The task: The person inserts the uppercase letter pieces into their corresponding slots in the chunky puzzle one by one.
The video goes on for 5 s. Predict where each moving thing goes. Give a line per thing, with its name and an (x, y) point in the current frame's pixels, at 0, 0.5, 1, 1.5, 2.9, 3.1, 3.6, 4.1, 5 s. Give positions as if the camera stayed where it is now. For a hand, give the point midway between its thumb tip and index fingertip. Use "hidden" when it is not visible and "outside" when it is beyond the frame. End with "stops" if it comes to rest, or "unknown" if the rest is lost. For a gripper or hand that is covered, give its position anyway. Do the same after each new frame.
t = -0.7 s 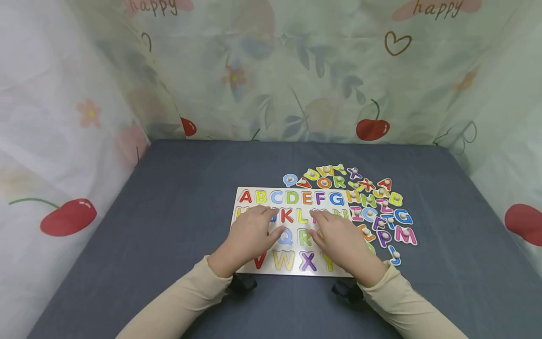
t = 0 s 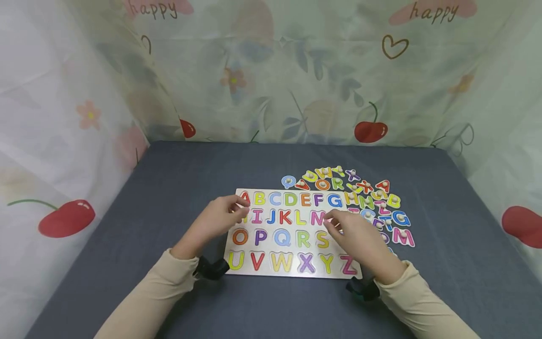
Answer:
left hand: (251, 208) (228, 203) (229, 207) (229, 211) (232, 217) stops
right hand: (321, 221) (335, 207) (346, 192) (361, 183) (382, 176) (381, 179) (378, 183) (378, 184) (379, 174)

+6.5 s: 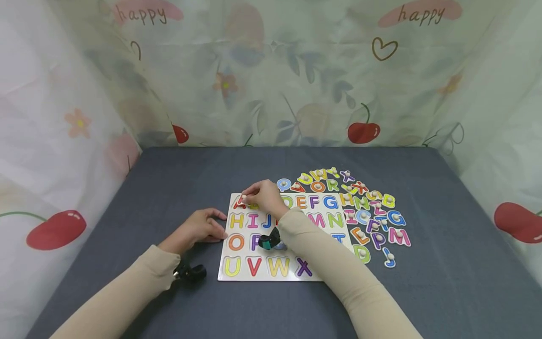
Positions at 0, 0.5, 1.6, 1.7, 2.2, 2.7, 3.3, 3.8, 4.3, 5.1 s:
yellow letter B piece: (389, 201) (389, 201) (389, 201) (389, 201) (389, 201) (389, 201) (389, 201) (389, 201) (388, 200) (383, 186)
right hand: (244, 197) (239, 200) (239, 201) (239, 201) (248, 190) (312, 168) (372, 168) (390, 183) (385, 194) (377, 184)

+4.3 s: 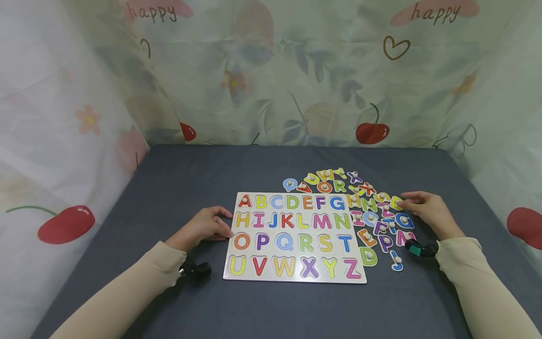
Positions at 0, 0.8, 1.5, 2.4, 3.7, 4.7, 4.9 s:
yellow letter B piece: (396, 202) (391, 188) (307, 176) (261, 200) stops
right hand: (393, 196) (385, 186) (307, 177) (261, 198) (260, 197) (353, 179) (361, 189)

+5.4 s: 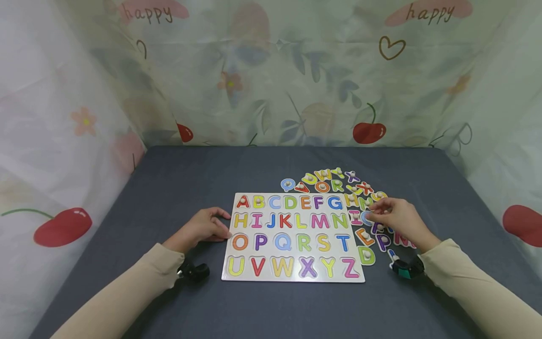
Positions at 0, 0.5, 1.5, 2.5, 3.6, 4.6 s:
light blue letter C piece: (366, 218) (366, 217) (354, 200) (278, 200) stops
right hand: (363, 211) (362, 215) (351, 199) (280, 198) (273, 200) (321, 169)

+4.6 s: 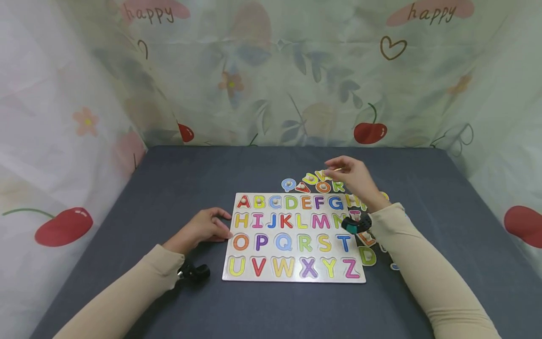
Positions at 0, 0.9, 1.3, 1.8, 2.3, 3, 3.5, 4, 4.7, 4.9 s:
green letter D piece: (368, 255) (368, 255) (368, 255) (366, 255) (367, 256) (338, 212) (299, 197) (291, 201) stops
right hand: (322, 169) (362, 212) (365, 242) (364, 254) (363, 254) (336, 213) (300, 200) (291, 201) stops

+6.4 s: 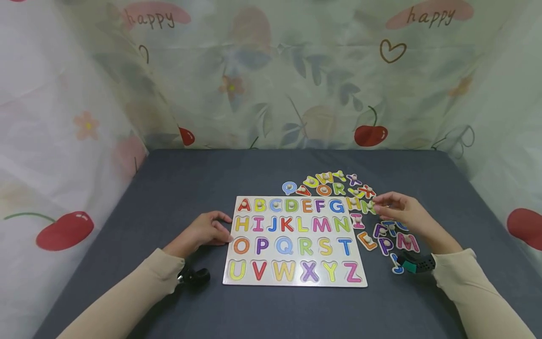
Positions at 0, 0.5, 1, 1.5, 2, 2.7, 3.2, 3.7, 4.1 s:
orange letter E piece: (368, 240) (368, 240) (366, 240) (367, 240) (363, 228) (314, 200) (308, 204) stops
right hand: (370, 203) (365, 234) (362, 238) (362, 238) (358, 227) (312, 200) (305, 204) stops

